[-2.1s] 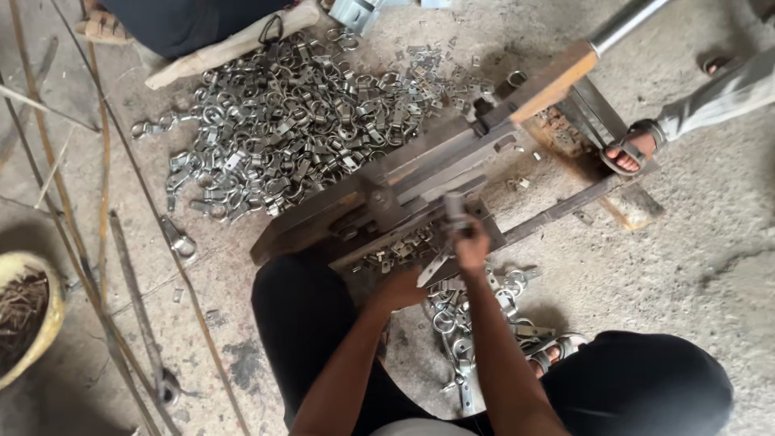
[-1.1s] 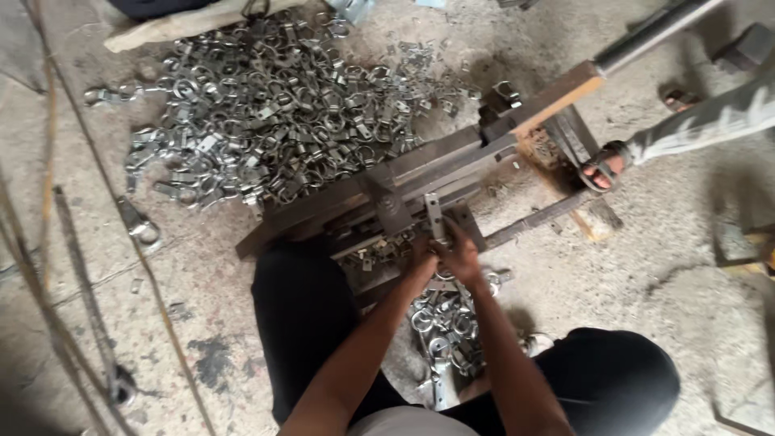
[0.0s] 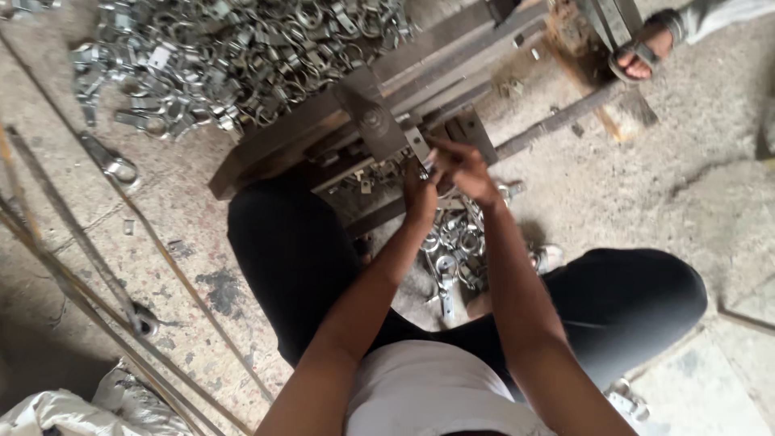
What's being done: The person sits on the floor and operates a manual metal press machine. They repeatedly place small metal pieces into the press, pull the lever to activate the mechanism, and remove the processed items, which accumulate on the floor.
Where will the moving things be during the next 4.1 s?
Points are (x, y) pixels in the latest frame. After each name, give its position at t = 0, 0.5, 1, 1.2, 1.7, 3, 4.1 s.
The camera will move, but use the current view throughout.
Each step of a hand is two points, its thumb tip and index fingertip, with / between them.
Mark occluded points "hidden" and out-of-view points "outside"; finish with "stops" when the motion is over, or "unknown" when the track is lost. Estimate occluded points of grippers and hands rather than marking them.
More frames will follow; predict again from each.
steel strap with ring: (421, 155) (426, 160) (441, 141) (442, 138) (427, 140) hidden hidden
steel strap with ring: hidden hidden hidden hidden hidden (494, 183) (421, 146)
left hand: (440, 166)/(429, 151) (436, 163)/(434, 159) (451, 146)/(448, 142) (450, 138)/(449, 135) (425, 123)/(429, 122) (467, 181)/(454, 178) (318, 55)/(318, 48)
right hand: (439, 155)/(435, 142) (455, 211)/(469, 192) (464, 203)/(454, 202) (430, 243)/(436, 217) (428, 228)/(434, 211) (472, 184)/(488, 177) (416, 168)/(429, 127)

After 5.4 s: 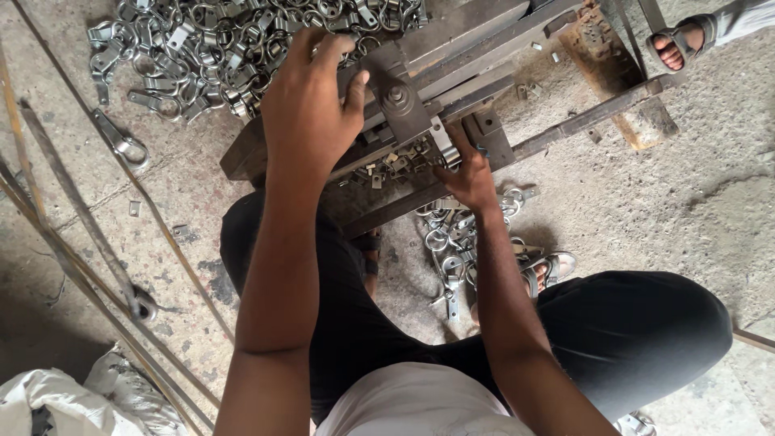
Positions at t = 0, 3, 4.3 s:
steel strap with ring: (446, 148) (446, 141) (475, 172)
left hand: (361, 71)/(345, 45) outside (402, 112)/(391, 107)
right hand: (437, 170)/(450, 125) (430, 149)/(436, 122) (470, 155)/(474, 156)

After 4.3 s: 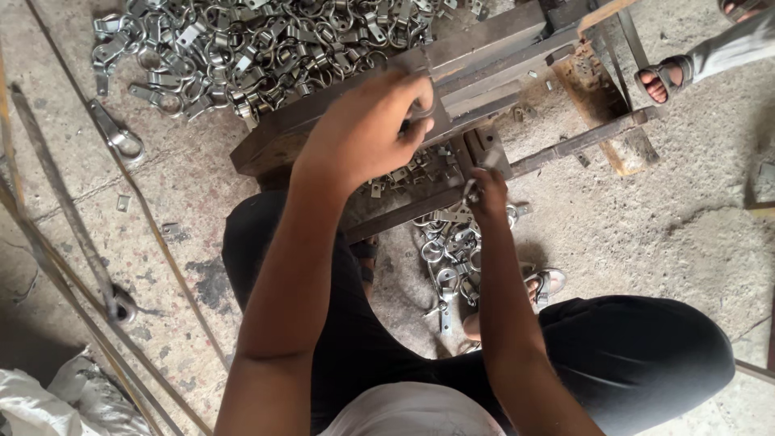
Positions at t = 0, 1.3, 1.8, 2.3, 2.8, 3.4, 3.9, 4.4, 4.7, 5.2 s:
steel strap with ring: hidden hidden hidden (429, 241) (455, 227) (477, 184) (460, 139) (460, 139) (457, 147) (440, 152)
steel strap with ring: hidden hidden hidden hidden (491, 210) (497, 199) (488, 148) (487, 144) (495, 147) (481, 148)
left hand: (421, 116)/(412, 110) (455, 245)/(469, 230) (440, 219)/(447, 198) (435, 250)/(434, 221) (466, 226)/(466, 217) (490, 172)/(500, 191) (481, 162)/(477, 146) (477, 155)/(461, 128) (471, 146)/(467, 144) (455, 151)/(448, 149)
right hand: (469, 171)/(472, 172) (513, 217)/(505, 229) (466, 257)/(464, 248) (458, 273)/(465, 255) (487, 207)/(485, 203) (509, 187)/(506, 187) (481, 171)/(483, 157) (476, 160)/(477, 147) (475, 163)/(491, 148) (458, 166)/(475, 152)

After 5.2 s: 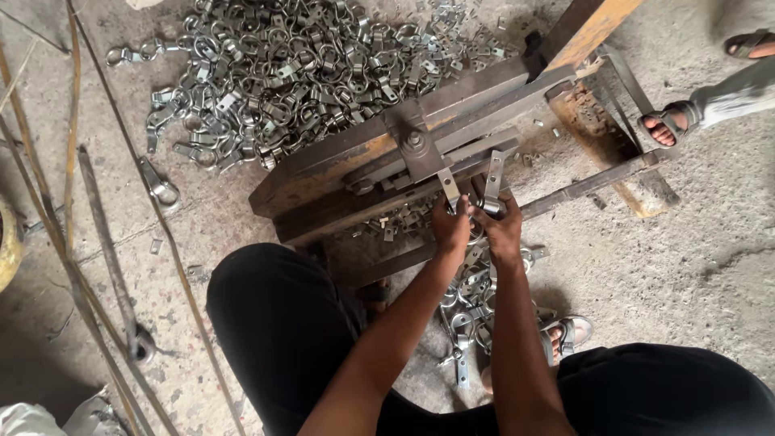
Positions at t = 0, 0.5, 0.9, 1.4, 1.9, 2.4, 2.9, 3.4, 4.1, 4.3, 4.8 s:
steel strap with ring: (452, 196) (449, 197) (453, 192) (475, 186) (454, 184) (451, 188) (456, 193) (455, 191) (495, 179) hidden hidden
steel strap with ring: (492, 191) (488, 192) (493, 187) (507, 203) (491, 193) (486, 194) (501, 194) (517, 190) (488, 197) (478, 185) (456, 199)
left hand: (466, 195)/(460, 194) (461, 197)/(453, 197) (464, 191)/(461, 193) (490, 199)/(476, 188) (463, 184)/(453, 174) (458, 188)/(451, 180) (460, 182)/(453, 181) (459, 177)/(454, 177) (474, 218)/(472, 196) (388, 62)/(334, 19) (376, 110)/(364, 103)
right hand: (470, 209)/(487, 196) (465, 210)/(482, 197) (472, 204)/(491, 191) (494, 202)/(518, 196) (470, 200)/(500, 186) (465, 204)/(493, 189) (492, 194)/(508, 187) (497, 198)/(518, 187) (472, 207)/(488, 182) (466, 207)/(481, 181) (446, 216)/(459, 186)

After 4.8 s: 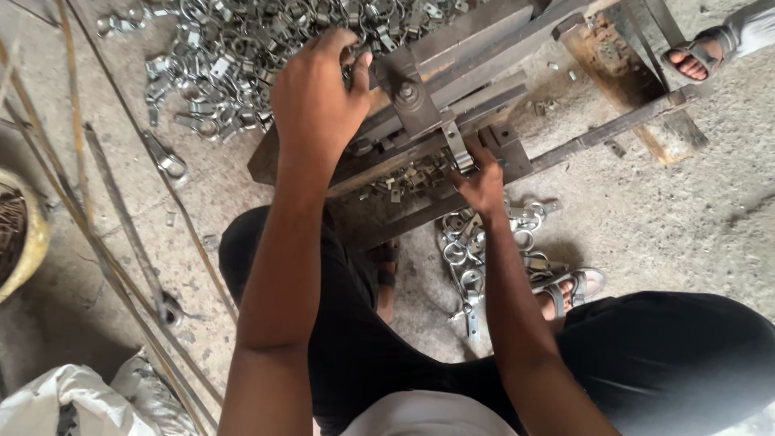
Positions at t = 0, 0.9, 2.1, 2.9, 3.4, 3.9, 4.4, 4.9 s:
steel strap with ring: (460, 153) (464, 151) (457, 148) (459, 148) (618, 57) hidden hidden hidden
left hand: (365, 58)/(351, 51) (365, 75)/(345, 55) (343, 115)/(331, 77) (352, 128)/(339, 87) (370, 135)/(365, 105) (445, 219)/(449, 199) (481, 254)/(471, 221) (476, 247)/(474, 226)
right hand: (450, 171)/(463, 139) (455, 169)/(462, 143) (446, 155)/(461, 126) (449, 162)/(461, 137) (636, 119)/(675, 89) (473, 236)/(518, 204) (480, 250)/(510, 234) (494, 268)/(502, 252)

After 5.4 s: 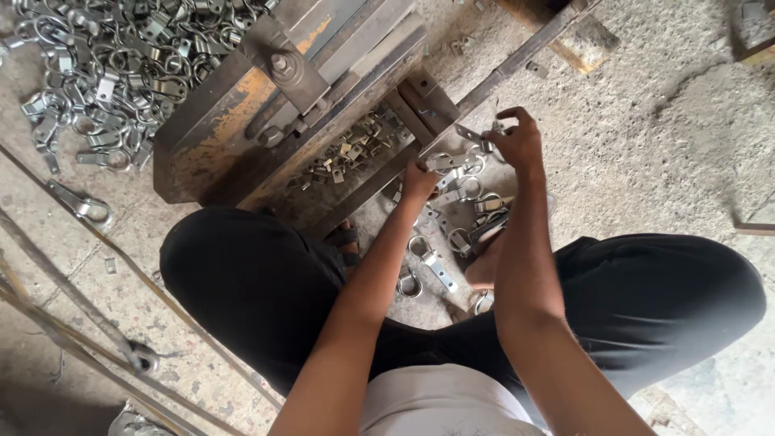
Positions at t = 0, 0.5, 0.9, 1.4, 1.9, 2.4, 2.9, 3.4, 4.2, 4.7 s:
steel strap with ring: (436, 165) (436, 156) (436, 161) (423, 159) (410, 206) (418, 163) (416, 159) (390, 190) stops
steel strap with ring: hidden hidden hidden hidden (474, 154) (433, 142) (508, 113) (405, 88) (392, 119) (384, 121)
left hand: (443, 167)/(431, 159) (451, 132)/(438, 136) (447, 159)/(440, 149) (421, 155)/(412, 153) (413, 178)/(416, 187) (425, 151)/(430, 161) (413, 147)/(429, 162) (414, 187)/(400, 180) stops
right hand: (479, 131)/(495, 112) (446, 156)/(448, 142) (465, 138)/(458, 121) (434, 184)/(450, 151) (474, 163)/(472, 150) (448, 141)/(447, 146) (491, 112)/(490, 92) (402, 123)/(394, 84) (391, 132)/(386, 94) (387, 129)/(377, 92)

